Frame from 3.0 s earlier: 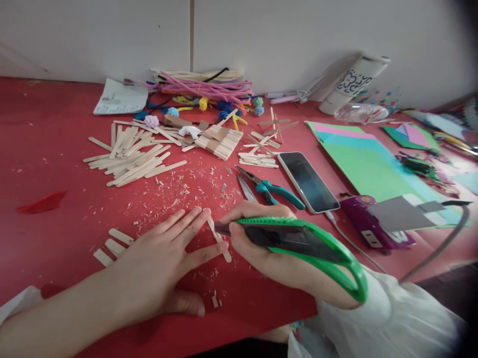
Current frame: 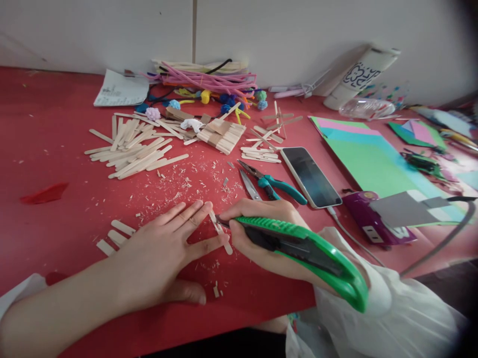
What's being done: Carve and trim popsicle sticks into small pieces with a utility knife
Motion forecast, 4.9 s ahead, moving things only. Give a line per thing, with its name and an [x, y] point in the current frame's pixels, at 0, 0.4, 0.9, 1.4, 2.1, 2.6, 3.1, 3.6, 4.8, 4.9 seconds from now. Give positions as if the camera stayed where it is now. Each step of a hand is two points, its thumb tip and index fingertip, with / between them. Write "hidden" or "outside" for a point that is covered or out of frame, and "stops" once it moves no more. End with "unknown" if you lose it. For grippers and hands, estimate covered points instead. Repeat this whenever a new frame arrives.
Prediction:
green utility knife: [297, 246] [303, 249] [310, 239] [302, 246] [297, 261] [301, 252] [299, 243] [298, 242] [304, 239] [304, 239]
right hand: [235, 227]/[223, 228] [237, 229]/[225, 230] [237, 223]/[226, 228] [238, 227]/[227, 230] [235, 233]/[224, 236] [237, 231]/[229, 238] [236, 226]/[225, 228] [236, 227]/[229, 232] stops

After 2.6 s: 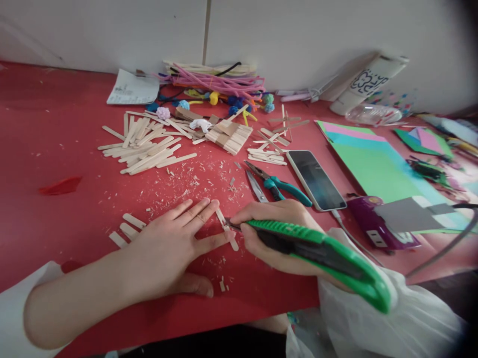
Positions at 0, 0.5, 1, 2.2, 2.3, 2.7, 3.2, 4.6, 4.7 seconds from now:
green utility knife: [309, 249] [306, 240] [305, 239] [312, 236] [312, 236] [311, 242] [314, 245] [303, 204] [290, 189]
right hand: [246, 227]/[238, 234] [245, 222]/[233, 225] [245, 223]/[238, 228] [249, 219]/[238, 226] [249, 220]/[238, 226] [247, 220]/[238, 228] [246, 222]/[238, 228] [245, 208]/[240, 213] [245, 203]/[242, 208]

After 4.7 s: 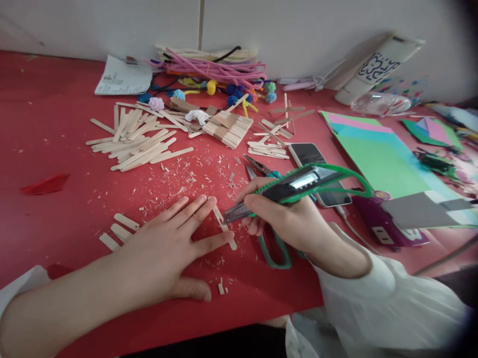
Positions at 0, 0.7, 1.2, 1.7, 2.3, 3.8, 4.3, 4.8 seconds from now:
green utility knife: [294, 186] [316, 248] [311, 279] [312, 208] [316, 246] [312, 207] [326, 226] [324, 227]
left hand: [212, 299]/[228, 237] [214, 298]/[222, 237] [215, 298]/[221, 238] [211, 298]/[230, 236] [215, 299]/[224, 237] [212, 295]/[228, 235] [205, 286]/[227, 231] [213, 286]/[220, 225]
right hand: [245, 202]/[242, 207] [245, 226]/[234, 229] [240, 237]/[233, 241] [245, 208]/[239, 213] [245, 224]/[235, 229] [247, 211]/[242, 218] [250, 214]/[246, 225] [248, 215]/[242, 225]

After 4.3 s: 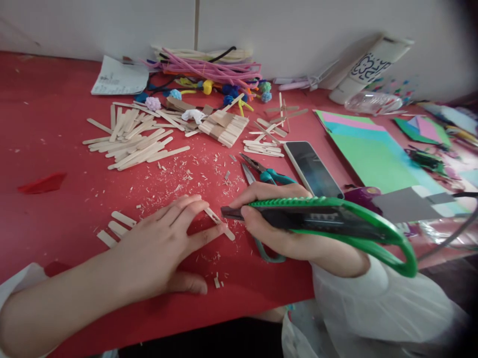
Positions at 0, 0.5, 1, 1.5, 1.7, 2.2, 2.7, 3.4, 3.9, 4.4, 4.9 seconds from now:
green utility knife: [314, 218] [312, 219] [307, 222] [281, 168] [302, 176] [316, 223] [309, 216] [287, 170] [321, 220] [316, 230] [299, 186]
slotted wooden popsicle stick: [220, 223] [223, 216] [223, 215] [226, 215] [227, 216] [225, 216] [225, 216] [227, 215] [228, 224] stops
left hand: [202, 281]/[223, 227] [209, 280]/[216, 221] [209, 278]/[215, 221] [210, 277]/[213, 222] [207, 277]/[212, 222] [207, 279]/[213, 222] [208, 279]/[212, 220] [209, 277]/[213, 219] [208, 277]/[219, 221] [210, 276]/[225, 229] [208, 275]/[225, 229]
right hand: [243, 209]/[239, 219] [241, 210]/[235, 219] [241, 212]/[235, 219] [241, 187]/[239, 190] [245, 191]/[241, 196] [243, 210]/[236, 217] [242, 209]/[237, 215] [243, 190]/[241, 194] [246, 213]/[241, 220] [243, 221]/[236, 225] [240, 201]/[241, 208]

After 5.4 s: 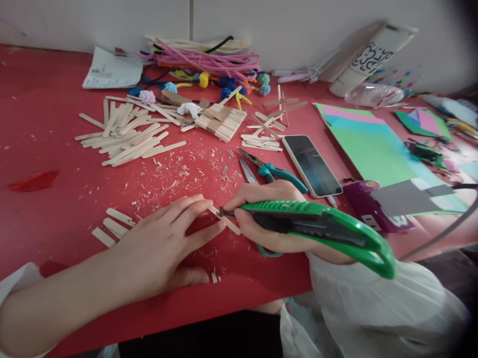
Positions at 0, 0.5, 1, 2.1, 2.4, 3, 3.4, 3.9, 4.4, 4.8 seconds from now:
green utility knife: [310, 223] [303, 213] [320, 220] [317, 211] [312, 212] [303, 196] [312, 265] [310, 196] [297, 239] [298, 239]
right hand: [239, 217]/[230, 220] [237, 213]/[234, 221] [240, 211]/[236, 218] [241, 206]/[235, 214] [240, 208]/[234, 216] [241, 199]/[239, 206] [246, 228]/[238, 227] [243, 199]/[234, 203] [235, 214]/[223, 218] [236, 217]/[225, 221]

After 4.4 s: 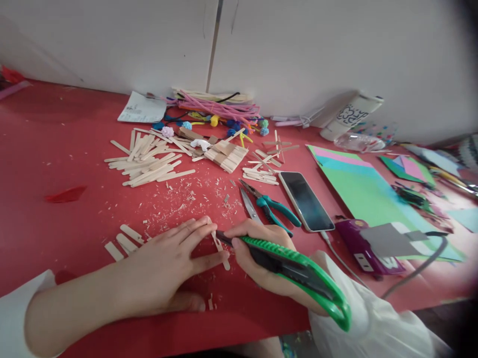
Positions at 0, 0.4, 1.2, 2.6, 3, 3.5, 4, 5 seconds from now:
green utility knife: [288, 267] [289, 268] [289, 261] [294, 274] [298, 275] [299, 267] [298, 270] [314, 259]
right hand: [235, 240]/[225, 243] [236, 243]/[227, 246] [236, 236]/[228, 241] [238, 243]/[228, 245] [238, 245]/[230, 247] [237, 241]/[229, 243] [237, 241]/[229, 243] [247, 235]/[239, 242]

